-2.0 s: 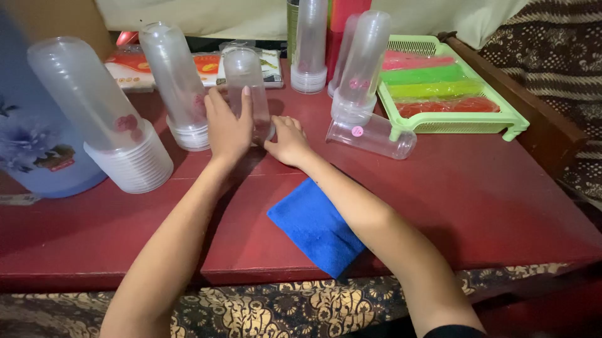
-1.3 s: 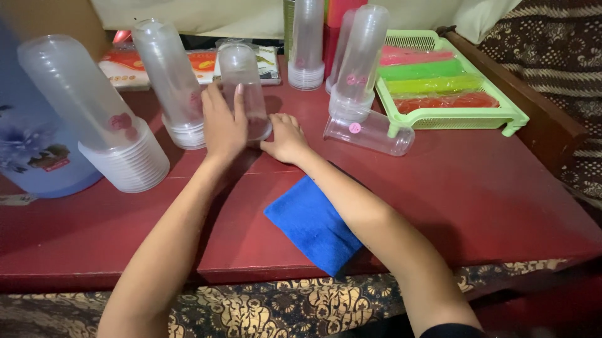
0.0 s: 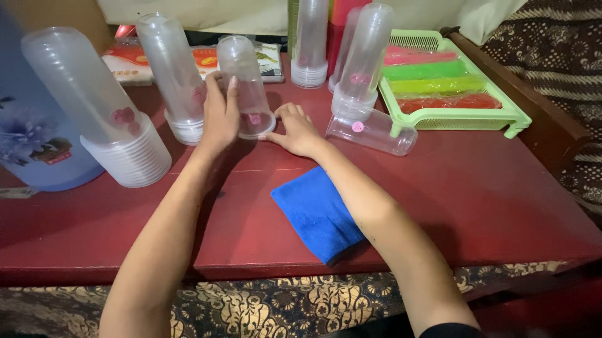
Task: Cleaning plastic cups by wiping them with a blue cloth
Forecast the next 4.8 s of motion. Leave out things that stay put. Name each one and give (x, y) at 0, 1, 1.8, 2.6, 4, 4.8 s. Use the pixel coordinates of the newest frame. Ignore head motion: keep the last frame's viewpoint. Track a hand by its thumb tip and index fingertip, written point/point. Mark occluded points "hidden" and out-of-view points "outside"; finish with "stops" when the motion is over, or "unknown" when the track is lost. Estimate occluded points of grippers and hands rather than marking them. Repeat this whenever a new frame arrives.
blue cloth: (320, 214) (320, 214) (320, 214) (320, 214) (335, 210) (319, 108)
clear plastic cup with pink sticker: (373, 131) (373, 131) (373, 131) (373, 131) (273, 87) (301, 113)
left hand: (233, 77)/(224, 72) (221, 68)/(218, 72) (215, 68)/(220, 71) (243, 83)/(219, 69) (251, 70)/(284, 79) (296, 100)/(293, 97)
right hand: (263, 138)/(275, 119) (259, 137)/(266, 118) (257, 135)/(265, 120) (274, 114)/(276, 104) (315, 202)/(304, 185) (322, 97)/(366, 73)

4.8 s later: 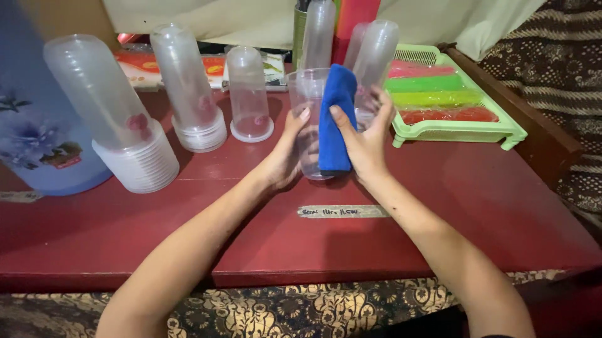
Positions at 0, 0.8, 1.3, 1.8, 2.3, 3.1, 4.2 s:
blue cloth: (337, 120) (343, 116) (321, 140) (325, 142) (341, 120) (315, 149) (322, 137)
clear plastic cup with pink sticker: (312, 124) (304, 112) (286, 99) (291, 104) (306, 121) (293, 106) (295, 108)
left hand: (308, 111)/(301, 107) (291, 93)/(323, 119) (268, 84)/(290, 85) (278, 87)/(288, 92) (276, 94)/(311, 104) (283, 91)/(297, 99) (285, 96)/(288, 93)
right hand: (332, 108)/(375, 86) (343, 102)/(359, 62) (326, 133)/(310, 110) (327, 135)/(305, 116) (350, 113)/(336, 86) (313, 145)/(293, 134) (327, 131)/(309, 108)

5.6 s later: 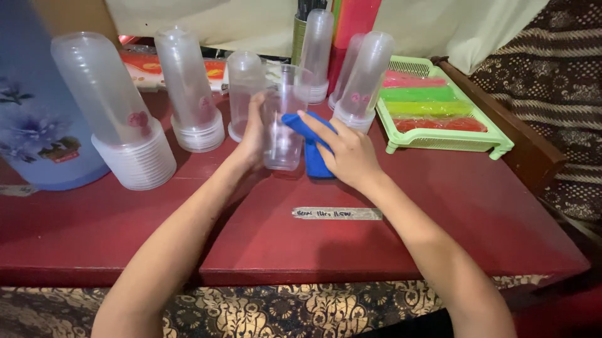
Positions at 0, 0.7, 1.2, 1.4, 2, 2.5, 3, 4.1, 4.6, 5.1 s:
blue cloth: (315, 145) (310, 160) (329, 133) (318, 144) (311, 175) (316, 182) (307, 171) (310, 168) (311, 172) (322, 166)
clear plastic cup with pink sticker: (285, 118) (287, 118) (299, 130) (296, 127) (290, 126) (280, 111) (263, 94) (272, 91) (291, 100) (295, 100)
left hand: (258, 82)/(283, 96) (285, 103)/(286, 100) (279, 101)/(298, 113) (293, 102)/(293, 106) (285, 101)/(280, 109) (266, 91)/(261, 85) (231, 78)/(239, 73) (248, 110)/(237, 70) (274, 141)/(255, 79) (280, 146)/(264, 76)
right hand: (318, 140)/(302, 118) (312, 154)/(293, 137) (332, 122)/(321, 98) (321, 140)/(308, 121) (304, 165)/(290, 153) (299, 179)/(298, 160) (293, 160)/(301, 145) (306, 137)/(300, 145) (308, 136)/(297, 150) (320, 127)/(316, 130)

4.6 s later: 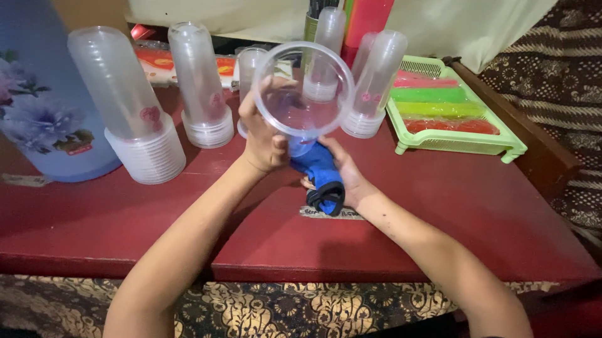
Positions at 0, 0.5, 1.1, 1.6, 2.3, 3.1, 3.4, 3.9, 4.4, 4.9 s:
blue cloth: (318, 174) (329, 167) (380, 106) (425, 91) (340, 135) (337, 136) (334, 142) (333, 138) (336, 155) (337, 159)
clear plastic cup with pink sticker: (301, 101) (304, 101) (314, 110) (319, 118) (311, 138) (292, 166) (292, 171) (295, 159) (302, 152) (296, 154)
left hand: (282, 142)/(265, 79) (288, 147)/(274, 76) (311, 134)/(304, 88) (316, 140)/(313, 98) (324, 140)/(323, 99) (306, 113)/(335, 161) (317, 167)/(325, 150) (319, 175)/(321, 128) (316, 163)/(328, 112) (313, 170)/(330, 119)
right hand: (316, 138)/(305, 151) (328, 128)/(324, 131) (396, 93)/(414, 75) (460, 90)/(478, 80) (336, 148)/(334, 86) (331, 139)/(329, 90) (309, 150)/(314, 100) (315, 141)/(320, 94) (315, 122)/(335, 97) (325, 113)/(329, 117)

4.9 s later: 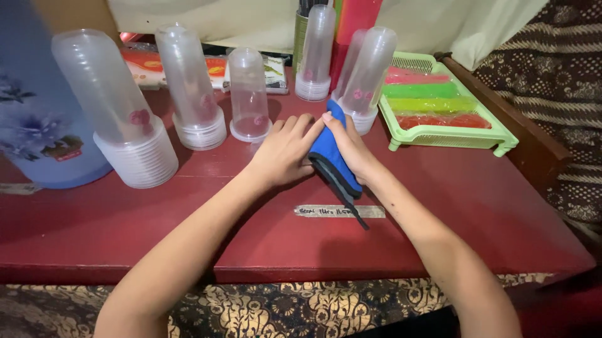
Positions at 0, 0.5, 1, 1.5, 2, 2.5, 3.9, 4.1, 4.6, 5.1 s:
blue cloth: (333, 157) (334, 156) (334, 152) (333, 154) (334, 154) (335, 154) (326, 144) (329, 140) (333, 146) (335, 148)
clear plastic cup with pink sticker: (292, 153) (288, 150) (288, 147) (286, 148) (287, 148) (288, 148) (303, 137) (304, 134) (305, 137) (303, 144)
left hand: (309, 168)/(324, 117) (308, 169)/(323, 121) (307, 173)/(323, 125) (307, 174)/(324, 126) (307, 173)/(324, 127) (309, 174)/(325, 125) (305, 163)/(321, 107) (307, 160)/(319, 104) (314, 158)/(311, 111) (315, 169)/(316, 116)
right hand: (319, 111)/(324, 115) (325, 111)/(328, 115) (323, 110)/(329, 107) (323, 113)/(331, 108) (324, 116)/(331, 107) (323, 115)/(331, 108) (306, 159)/(331, 102) (314, 143)/(335, 99) (316, 163)/(340, 105) (317, 176)/(332, 121)

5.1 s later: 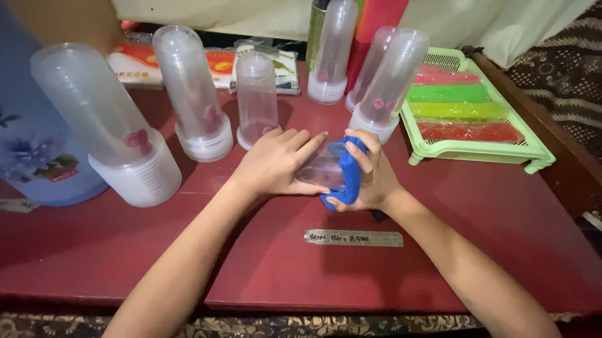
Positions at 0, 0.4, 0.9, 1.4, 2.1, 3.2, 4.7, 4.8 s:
clear plastic cup with pink sticker: (312, 166) (318, 159) (320, 165) (317, 164) (314, 147) (317, 159) (310, 148) (309, 147)
left hand: (324, 194)/(328, 135) (329, 180)/(327, 130) (330, 191)/(330, 143) (330, 187)/(327, 137) (328, 168)/(344, 137) (329, 183)/(332, 130) (318, 153)/(345, 143) (319, 156)/(342, 141)
right hand: (325, 201)/(346, 147) (336, 179)/(356, 123) (344, 138)/(321, 138) (316, 196)/(353, 128) (358, 144)/(358, 124) (339, 177)/(361, 126) (349, 137)/(354, 133) (345, 142)/(355, 132)

